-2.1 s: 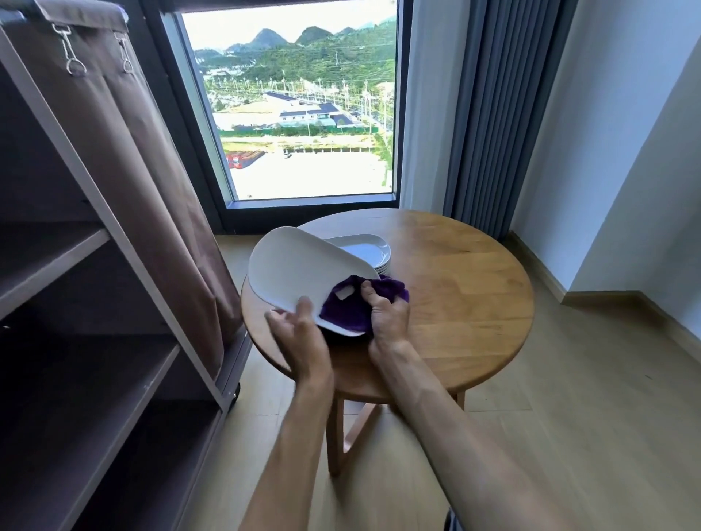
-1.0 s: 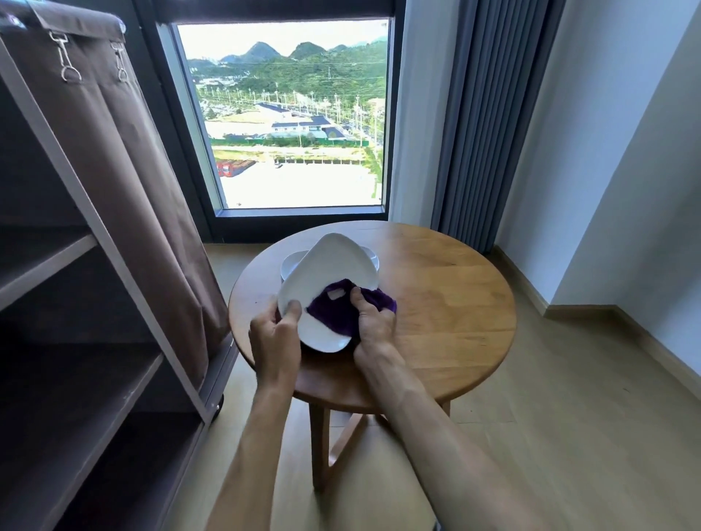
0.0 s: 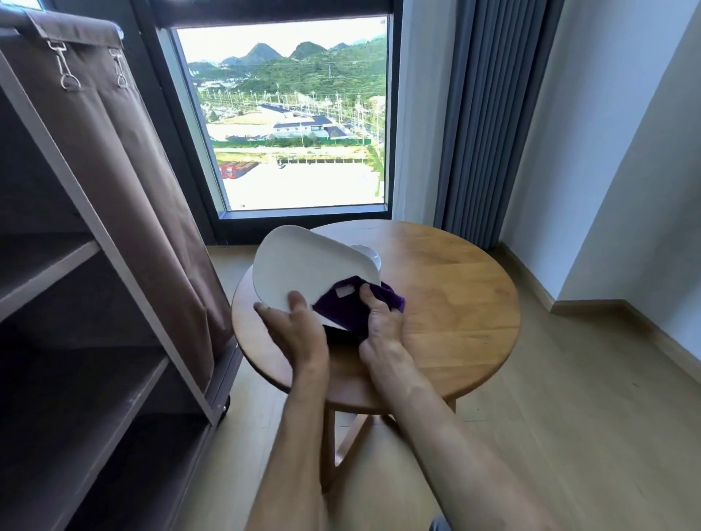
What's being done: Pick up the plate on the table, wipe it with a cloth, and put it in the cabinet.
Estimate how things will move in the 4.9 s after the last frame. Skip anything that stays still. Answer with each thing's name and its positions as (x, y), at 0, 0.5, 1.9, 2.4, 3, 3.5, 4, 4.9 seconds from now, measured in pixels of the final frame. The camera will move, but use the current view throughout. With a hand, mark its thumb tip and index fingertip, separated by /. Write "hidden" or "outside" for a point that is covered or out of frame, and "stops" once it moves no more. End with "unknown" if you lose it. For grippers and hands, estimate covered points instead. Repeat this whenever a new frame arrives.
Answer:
white oval plate: (313, 275) (323, 267) (319, 259) (346, 315) (324, 321) (284, 281) (239, 256) outside
purple cloth: (354, 304) (353, 305) (344, 301) (351, 252) (347, 268) (362, 318) (405, 309) (405, 309)
left hand: (292, 296)/(264, 287) (308, 300)/(297, 282) (309, 275)/(302, 263) (323, 269)/(336, 263) (296, 268)/(320, 255) (239, 263)/(242, 255) (194, 261)/(190, 262) outside
right hand: (353, 289)/(361, 287) (341, 294)/(348, 293) (350, 285)/(356, 289) (307, 253)/(330, 244) (304, 248)/(314, 250) (352, 317)/(370, 311) (296, 252)/(315, 245) outside/(2, 252)

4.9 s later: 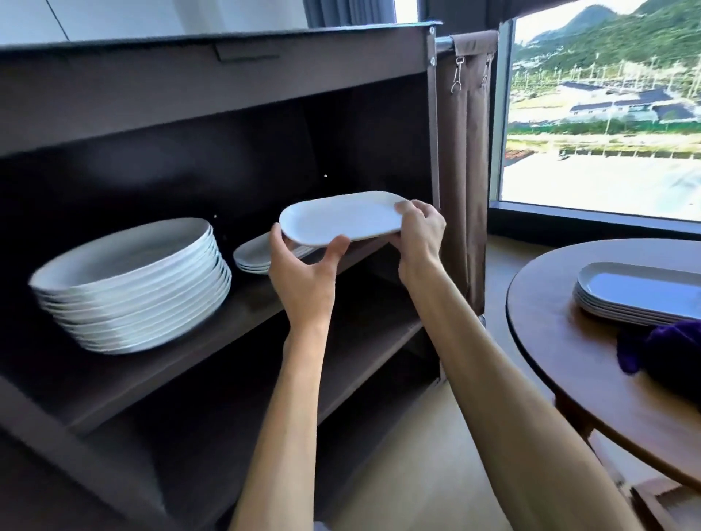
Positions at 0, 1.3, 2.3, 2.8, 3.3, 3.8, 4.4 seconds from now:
white oval plate: (345, 218) (282, 228) (327, 229) stops
white oval plate: (652, 290) (652, 290) (652, 290) (652, 290) (646, 287) (634, 284) (606, 298)
purple cloth: (668, 356) (668, 356) (668, 356) (668, 356) (668, 356) (668, 356) outside
left hand: (348, 230)/(281, 221) (284, 233)/(252, 250) (549, 273)/(531, 267) (586, 287)/(577, 289) (585, 285)/(578, 292) (590, 281)/(590, 280) (569, 290)/(578, 287)
right hand: (397, 206)/(404, 205) (317, 214)/(323, 219) (628, 296)/(619, 295) (629, 322)/(632, 328) (628, 327)/(634, 333) (626, 328)/(635, 335) outside

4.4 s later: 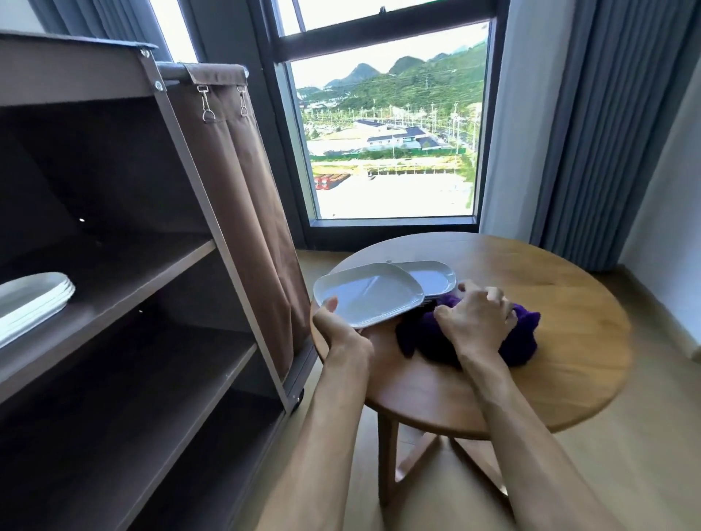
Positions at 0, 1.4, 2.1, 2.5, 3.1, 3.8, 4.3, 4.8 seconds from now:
white oval plate: (368, 294) (379, 358) (382, 332) (382, 355) (364, 329) (375, 353) (348, 323) (349, 309)
purple cloth: (469, 334) (414, 325) (457, 333) (423, 332) (433, 361) (406, 330) (444, 305) (401, 341)
left hand: (340, 296)/(349, 290) (346, 309)/(376, 300) (336, 317)/(361, 311) (340, 314)/(369, 305) (325, 319)/(347, 314) (341, 309)/(361, 296) (312, 319)/(319, 309) (317, 327)/(337, 318)
right hand: (445, 314)/(458, 297) (356, 306)/(371, 318) (420, 298)/(430, 294) (357, 298)/(361, 297) (396, 336)/(400, 330) (344, 289)/(349, 291) (444, 219)/(452, 224) (375, 301)/(407, 314)

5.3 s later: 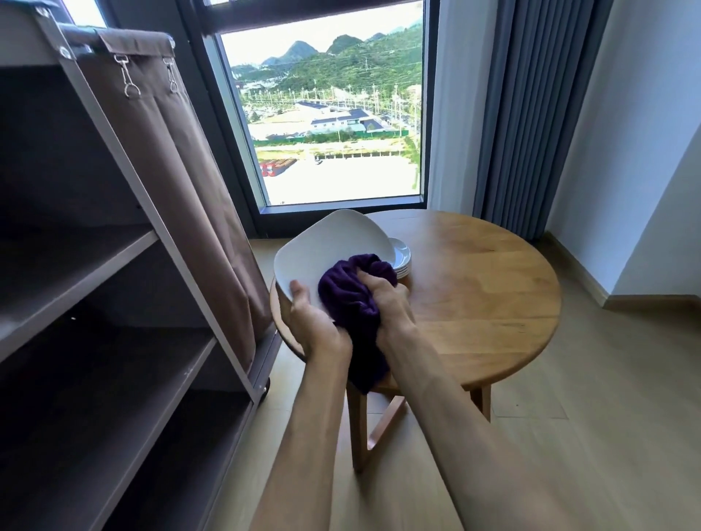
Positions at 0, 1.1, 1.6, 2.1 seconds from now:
white oval plate: (329, 261) (366, 251) (342, 250) (352, 301)
purple cloth: (356, 307) (391, 285) (383, 295) (387, 279)
left hand: (299, 278)/(308, 269) (346, 274)/(346, 248) (345, 280)/(319, 266) (335, 273)/(343, 263)
right hand: (347, 274)/(353, 277) (391, 247)/(401, 252) (386, 256)/(393, 266) (368, 252)/(384, 245)

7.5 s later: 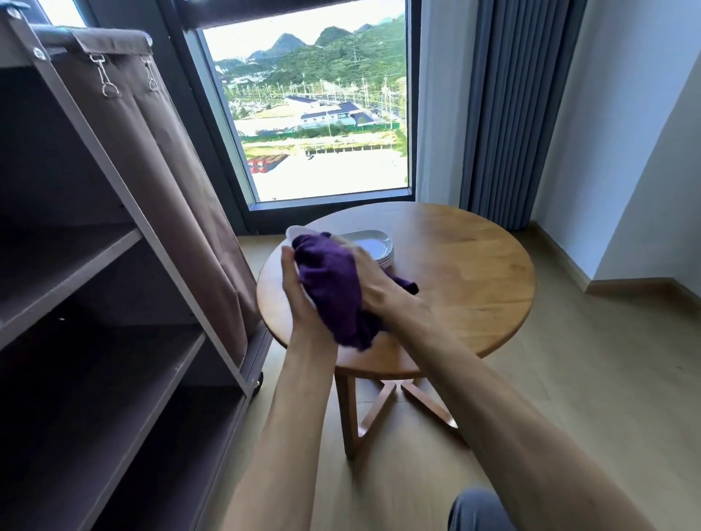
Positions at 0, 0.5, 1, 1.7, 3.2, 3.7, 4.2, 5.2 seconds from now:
white oval plate: hidden hidden (344, 297) (285, 259) outside outside outside hidden
purple cloth: hidden (321, 300) (351, 254) (401, 307) hidden hidden hidden (398, 307)

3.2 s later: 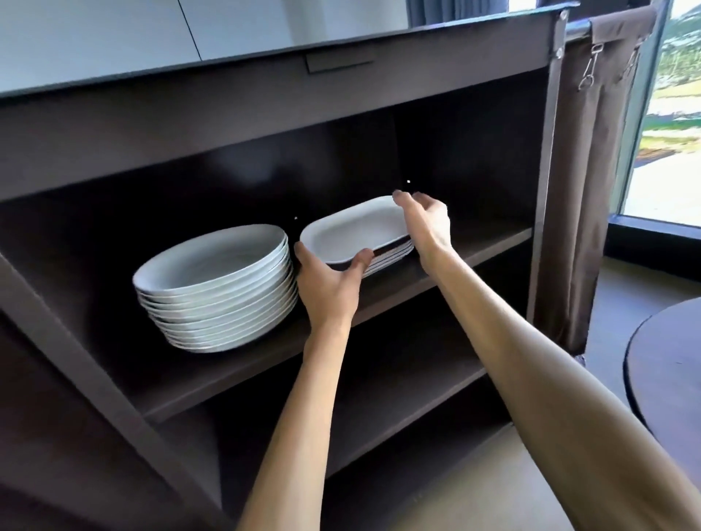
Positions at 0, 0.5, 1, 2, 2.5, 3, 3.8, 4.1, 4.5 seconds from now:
white oval plate: (357, 228) (346, 243) (351, 246) hidden hidden hidden hidden hidden hidden
left hand: (367, 246)/(309, 237) (363, 251)/(315, 256) (362, 262)/(314, 254) outside outside outside outside outside outside
right hand: (395, 191)/(400, 198) (388, 219)/(394, 213) (391, 221)/(399, 214) outside outside outside outside outside outside

